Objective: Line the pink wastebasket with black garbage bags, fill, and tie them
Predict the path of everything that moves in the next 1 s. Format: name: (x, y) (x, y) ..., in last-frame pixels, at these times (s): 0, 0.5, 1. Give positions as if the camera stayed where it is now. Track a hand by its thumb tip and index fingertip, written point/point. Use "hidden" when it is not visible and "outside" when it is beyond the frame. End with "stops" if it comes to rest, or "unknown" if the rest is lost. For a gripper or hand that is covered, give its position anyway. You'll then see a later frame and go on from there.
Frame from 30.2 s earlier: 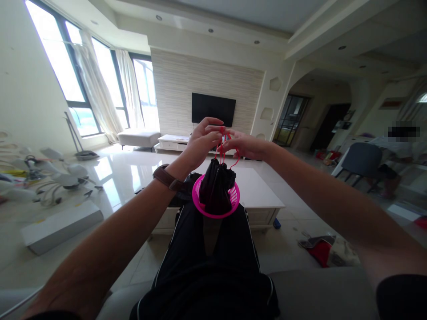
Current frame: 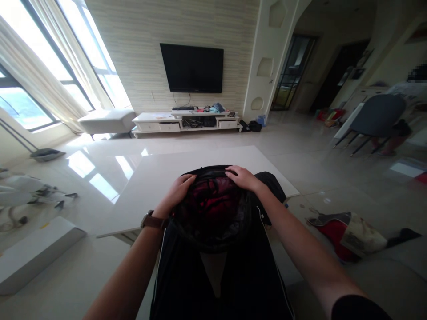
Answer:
pink plastic wastebasket: (212, 206) (212, 213) (212, 227)
black garbage bag: (212, 212) (213, 219) (215, 240)
left hand: (197, 176)/(200, 176) (186, 203)/(188, 203) (189, 238)/(185, 225)
right hand: (225, 173)/(223, 171) (240, 192)/(236, 195) (253, 210)/(245, 213)

